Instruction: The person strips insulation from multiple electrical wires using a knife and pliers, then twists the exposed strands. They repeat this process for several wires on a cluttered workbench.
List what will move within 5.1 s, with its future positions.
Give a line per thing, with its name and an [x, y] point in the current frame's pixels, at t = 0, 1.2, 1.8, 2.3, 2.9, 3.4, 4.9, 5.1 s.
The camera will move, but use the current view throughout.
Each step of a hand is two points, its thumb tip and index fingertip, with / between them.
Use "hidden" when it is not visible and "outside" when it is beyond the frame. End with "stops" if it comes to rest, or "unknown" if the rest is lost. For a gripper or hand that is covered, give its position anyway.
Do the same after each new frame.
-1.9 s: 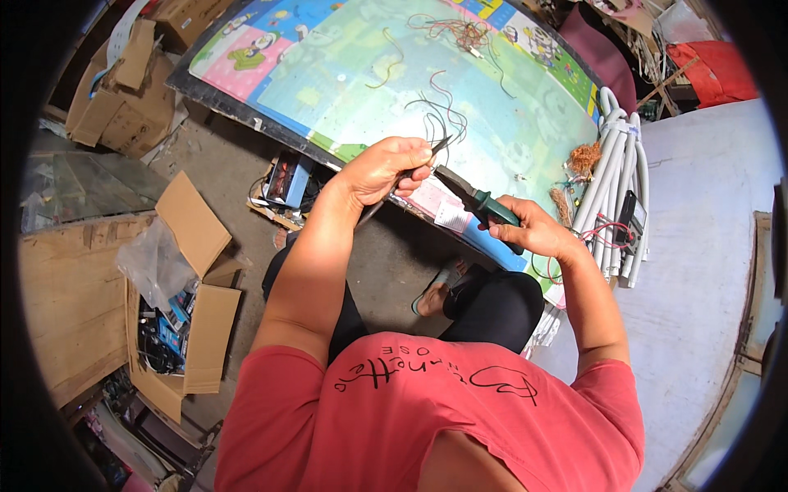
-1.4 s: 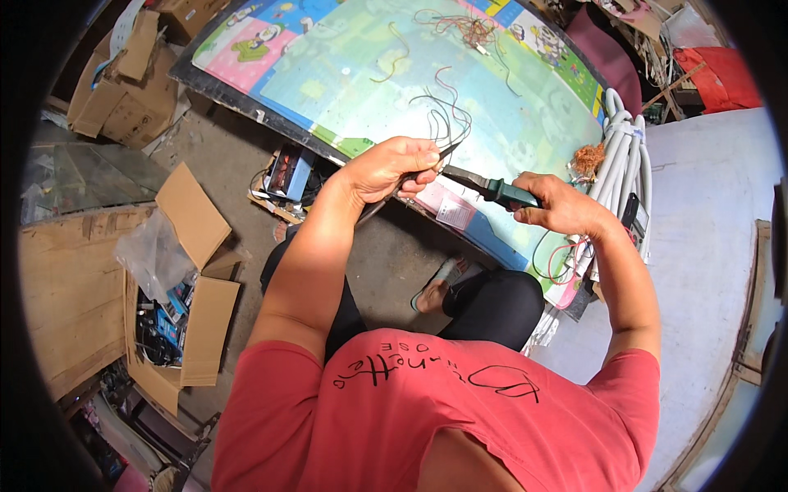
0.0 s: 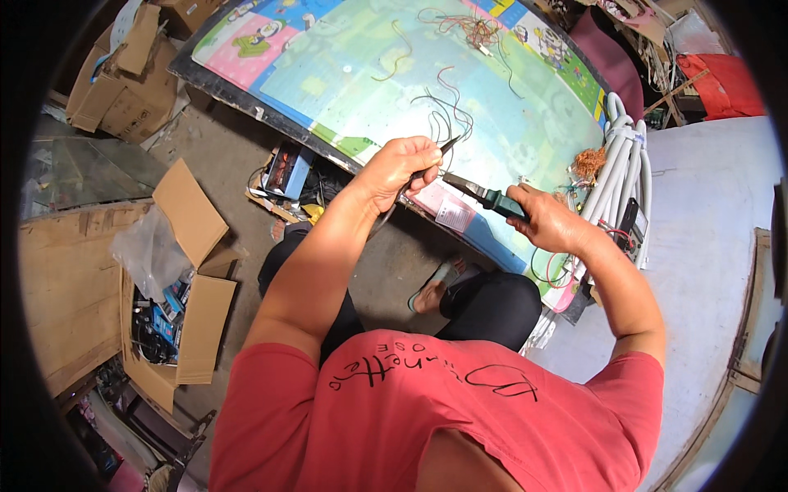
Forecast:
black metal scissors: [412, 176] [357, 153] [373, 162] [378, 160] [371, 161] [390, 153] [406, 158] [406, 147]
green-handled pliers: [492, 199] [500, 204] [492, 186] [516, 191] stops
thin black wire: [443, 118] [412, 113] [434, 111] [437, 110] [424, 121] [462, 181] [430, 166] [425, 164]
thin red wire: [456, 96] [478, 91] [512, 99] [517, 93] [460, 91] [465, 92] [473, 94] [471, 98]
left hand: [440, 151]/[436, 163] [361, 93]/[376, 102] [387, 102]/[394, 116] [393, 109]/[402, 117] [413, 155]/[411, 149] [412, 124]/[421, 120] [424, 125]/[421, 121] [424, 126]/[420, 123]
right hand: [511, 222]/[515, 206] [500, 218]/[495, 220] [491, 204]/[502, 204] [413, 150]/[406, 146] [438, 152]/[442, 147] [434, 135]/[429, 147] [432, 118]/[427, 124] [426, 120]/[423, 123]

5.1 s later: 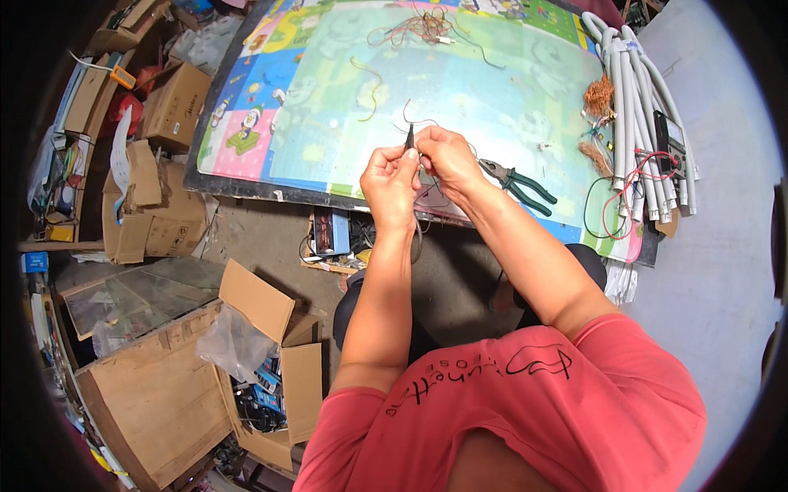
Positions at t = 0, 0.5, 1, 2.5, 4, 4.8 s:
black metal scissors: [408, 178] [404, 178] [397, 190] [400, 188] [377, 194] [390, 189]
thin black wire: [433, 184] [460, 152] [436, 156] [435, 194] [407, 199] [430, 137]
thin red wire: [420, 121] [444, 124] [437, 133] stops
left hand: [414, 151]/[410, 150] [409, 152]/[405, 153] [393, 154]/[394, 152] [408, 158]/[403, 158] [376, 155]/[374, 153] [397, 158]/[393, 160]
right hand: [416, 143]/[414, 147] [408, 140]/[403, 143] [464, 114]/[471, 122] [413, 157]/[414, 164] [402, 170]/[403, 166] [415, 160]/[418, 165]

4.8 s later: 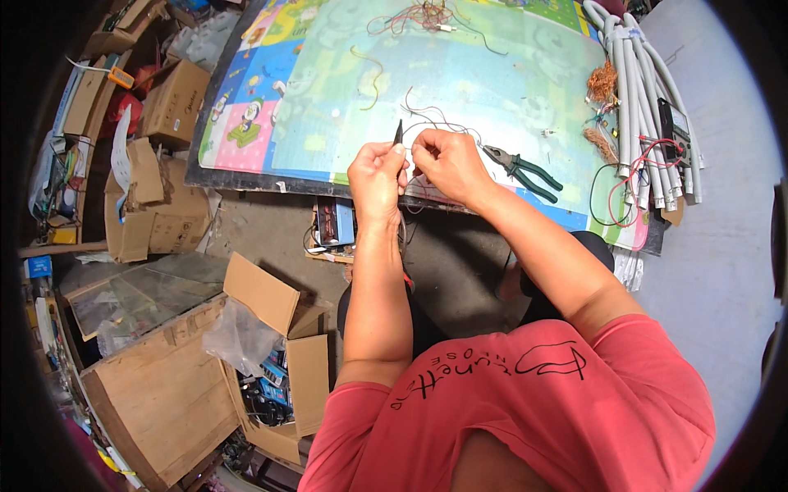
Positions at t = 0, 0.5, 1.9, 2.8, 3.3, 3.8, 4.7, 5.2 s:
black metal scissors: [394, 176] [394, 175] [379, 182] [387, 182] [393, 175] [368, 174] [374, 178] [384, 168]
thin black wire: [433, 123] [435, 121] [406, 178] [419, 175] [418, 187] [435, 142] [408, 162] [417, 145]
left hand: [401, 145]/[397, 147] [404, 145]/[398, 146] [377, 140]/[376, 143] [389, 145]/[386, 147] [400, 146]/[393, 145] [373, 142]/[366, 141] [369, 140]/[366, 142] [388, 142]/[382, 144]
right hand: [419, 146]/[422, 151] [417, 151]/[417, 155] [412, 158]/[409, 153] [411, 148]/[409, 150] [415, 157]/[421, 160] [447, 155]/[450, 164] [405, 159]/[405, 161] [412, 148]/[411, 154]

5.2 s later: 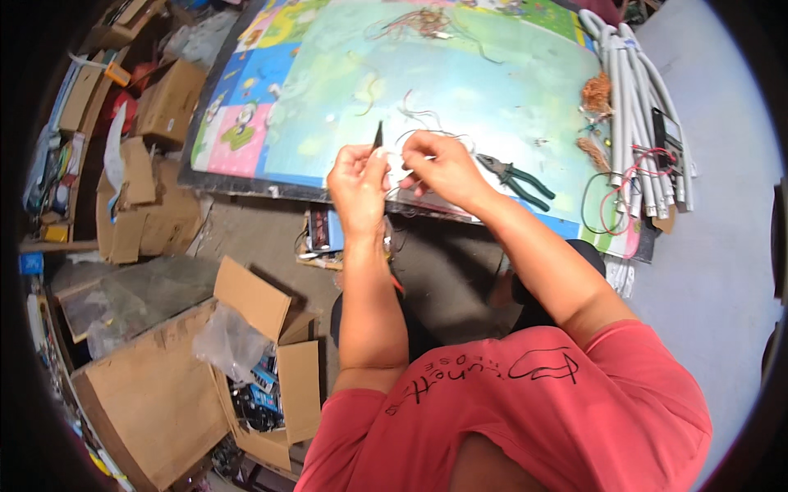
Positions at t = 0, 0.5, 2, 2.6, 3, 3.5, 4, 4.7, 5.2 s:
black metal scissors: [376, 176] [377, 177] [369, 182] [379, 186] [389, 200] [381, 178] [364, 181] [288, 205] [330, 187]
thin black wire: [409, 154] [439, 130] [424, 151] [408, 140] [480, 90] [439, 187] [431, 116] [401, 95] [417, 90]
left hand: [380, 151]/[374, 152] [383, 153]/[379, 157] [357, 147]/[351, 148] [379, 152]/[373, 144] [416, 188]/[416, 182] [392, 155]/[391, 147] [349, 149]/[354, 137] [244, 181]/[249, 167] [316, 150]/[316, 142]
right hand: [404, 157]/[403, 162] [407, 165]/[408, 170] [463, 152]/[463, 164] [408, 165]/[408, 167] [426, 162]/[425, 155] [421, 150]/[421, 150] [448, 109]/[449, 102] [527, 55]/[537, 59] [563, 33]/[555, 4]

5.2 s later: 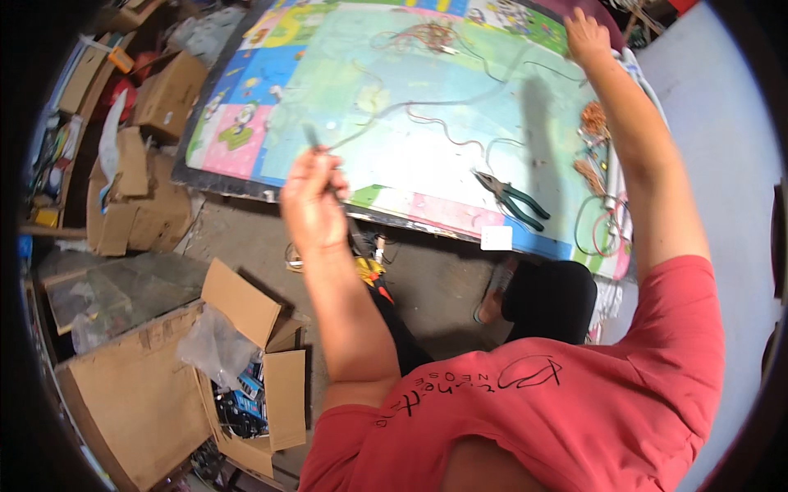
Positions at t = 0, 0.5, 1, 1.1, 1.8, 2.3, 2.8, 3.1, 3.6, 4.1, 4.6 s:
black metal scissors: [335, 194] [411, 199] [432, 206] [430, 203] [431, 216] [415, 205] [425, 212] [436, 212] [435, 216] [432, 214] [402, 210]
thin black wire: [431, 103] [489, 108] [504, 109] [506, 108] [512, 111] [493, 134] [501, 121] [507, 122] [507, 120] [507, 123] [499, 126]
left hand: [324, 155]/[324, 147] [417, 165]/[415, 159] [436, 176]/[432, 174] [438, 174]/[433, 174] [433, 177]/[435, 194] [423, 174]/[426, 186] [433, 182]/[436, 190] [445, 185]/[446, 193] [442, 179]/[442, 193] [442, 185]/[440, 193] [410, 171]/[408, 178]
right hand: [574, 57]/[569, 28] [444, 162]/[442, 151] [444, 179]/[442, 179] [446, 178]/[444, 181] [446, 182]/[449, 180] [502, 139]/[501, 144] [465, 178]/[456, 168] [457, 180]/[455, 178] [453, 183]/[453, 180] [457, 192]/[456, 190] [482, 165]/[485, 166]

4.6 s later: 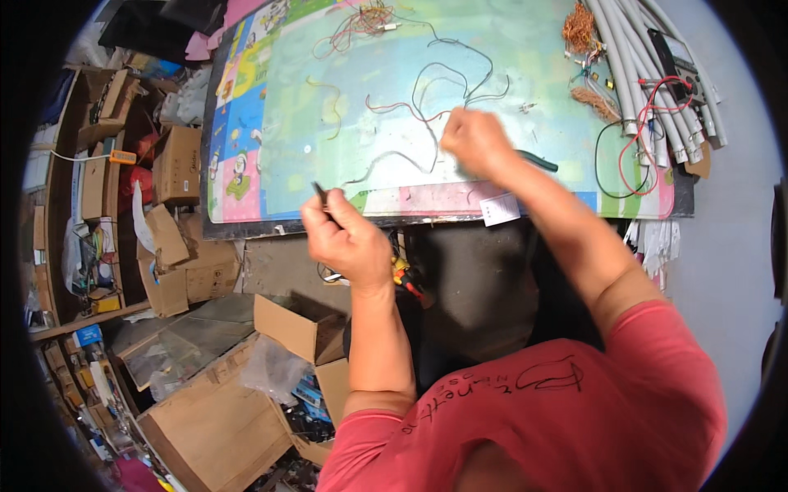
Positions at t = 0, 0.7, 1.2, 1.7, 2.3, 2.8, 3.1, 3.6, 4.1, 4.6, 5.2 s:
black metal scissors: [348, 230] [377, 220] [391, 219] [392, 214] [370, 223] [382, 218] [384, 217] [384, 215] [390, 211] [384, 212] [394, 210]
thin black wire: [425, 98] [429, 89] [436, 92] [435, 92] [413, 102] [433, 101] [435, 93] [430, 93] [432, 90] [429, 93] [443, 87]
left hand: [341, 190]/[346, 197] [369, 180]/[379, 190] [386, 182]/[394, 194] [390, 178]/[398, 191] [360, 184]/[370, 193] [376, 181]/[385, 186] [380, 181]/[388, 189] [383, 181]/[389, 186] [377, 176]/[380, 181] [376, 172]/[385, 179] [390, 172]/[398, 182]
right hand: [440, 142]/[447, 141] [399, 191]/[403, 184] [405, 181]/[406, 175] [411, 173]/[414, 167] [448, 130]/[457, 126] [409, 180]/[409, 174] [403, 172]/[401, 170] [412, 178]/[412, 175] [421, 156]/[431, 153] [428, 149]/[428, 140] [410, 160]/[410, 163]

